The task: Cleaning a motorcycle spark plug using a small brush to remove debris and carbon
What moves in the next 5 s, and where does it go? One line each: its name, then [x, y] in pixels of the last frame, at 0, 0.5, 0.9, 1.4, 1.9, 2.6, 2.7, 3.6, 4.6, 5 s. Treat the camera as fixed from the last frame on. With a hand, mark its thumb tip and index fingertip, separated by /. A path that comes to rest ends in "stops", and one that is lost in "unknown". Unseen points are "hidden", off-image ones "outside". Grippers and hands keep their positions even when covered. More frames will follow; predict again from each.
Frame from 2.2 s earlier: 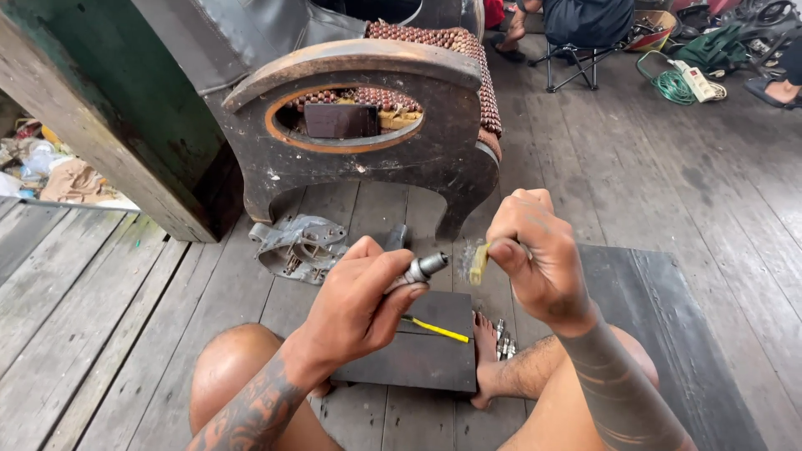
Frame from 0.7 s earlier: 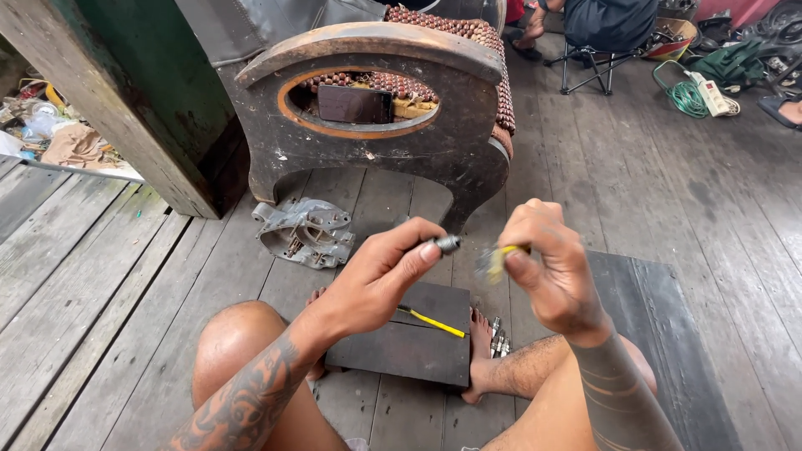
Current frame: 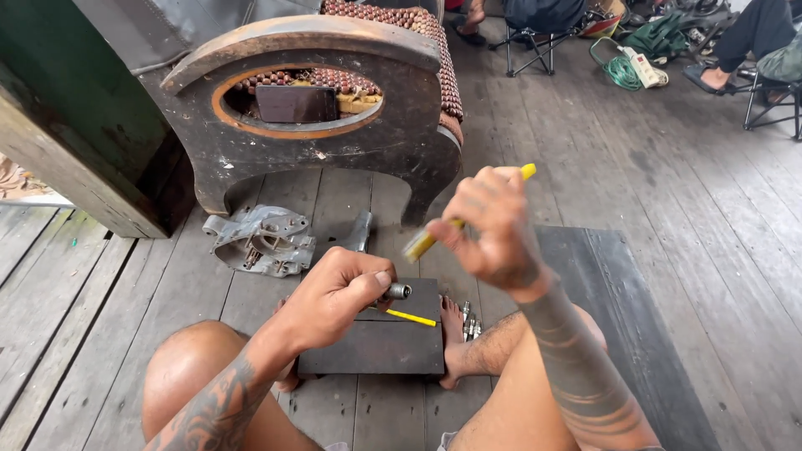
metal spark plug: [391, 291] [387, 295] [389, 292] [381, 287] [378, 294] [366, 284] [356, 278] [343, 276] [363, 286] [361, 282]
yellow wire brush with pale bristles: [466, 215] [446, 244] [458, 237] [468, 220] [458, 225] [451, 249] [462, 219] [482, 192] [434, 260] [464, 221]
left hand: [385, 279]/[365, 310] [387, 279]/[373, 313] [381, 279]/[367, 315] [373, 275]/[362, 311] [371, 281]/[358, 318] [350, 285]/[347, 301] [337, 279]/[340, 301] [326, 284]/[335, 291] [362, 286]/[346, 310] [357, 280]/[342, 305]
right hand: [420, 227]/[451, 234] [409, 268]/[433, 262] [423, 262]/[446, 252] [427, 233]/[454, 238] [418, 243]/[446, 239] [418, 264]/[439, 266] [436, 234]/[448, 234] [469, 191]/[474, 211] [389, 273]/[426, 279] [411, 225]/[448, 237]

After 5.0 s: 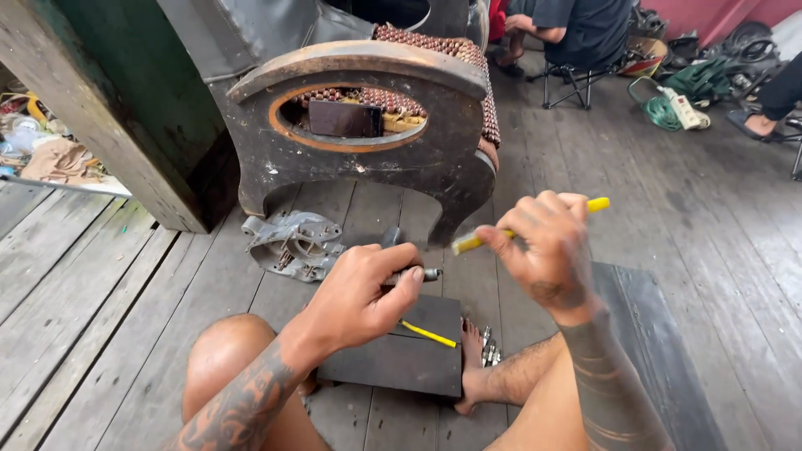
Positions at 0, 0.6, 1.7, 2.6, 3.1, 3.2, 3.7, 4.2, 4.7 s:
metal spark plug: [421, 274] [426, 272] [430, 286] [424, 288] [425, 285] [422, 289] [423, 292] [427, 298] [422, 264]
yellow wire brush with pale bristles: [523, 228] [529, 224] [520, 229] [512, 249] [514, 245] [514, 261] [526, 246] [505, 247] [505, 236]
left hand: [419, 272]/[400, 295] [422, 270]/[405, 292] [428, 293]/[429, 297] [416, 299]/[425, 293] [425, 289]/[429, 292] [416, 299]/[421, 294] [415, 304]/[425, 295] [421, 296]/[420, 310] [417, 270]/[424, 266]
right hand: [471, 227]/[504, 242] [484, 224]/[514, 243] [480, 226]/[500, 247] [502, 247]/[508, 263] [479, 255]/[497, 263] [489, 277]/[504, 285] [498, 248]/[503, 266] [467, 253]/[488, 265] [510, 212]/[509, 247]

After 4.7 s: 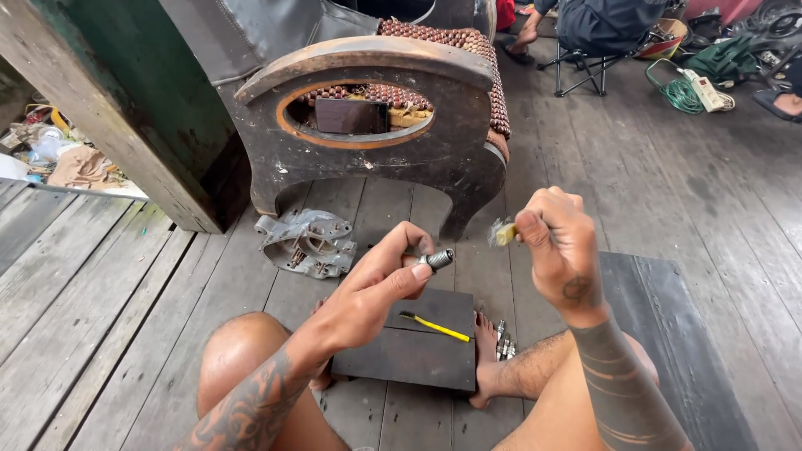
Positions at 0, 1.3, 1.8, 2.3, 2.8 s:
metal spark plug: [430, 262] [423, 261] [427, 261] [430, 261] [432, 245]
yellow wire brush with pale bristles: [515, 232] [519, 239] [528, 218] [530, 213] [504, 220]
left hand: [424, 268]/[432, 264] [408, 236]/[430, 282] [412, 240]/[429, 286] [414, 239]/[430, 286] [416, 237]/[438, 263]
right hand: [519, 207]/[520, 243] [486, 244]/[500, 253] [501, 220]/[511, 234] [495, 211]/[508, 229] [475, 214]/[487, 233]

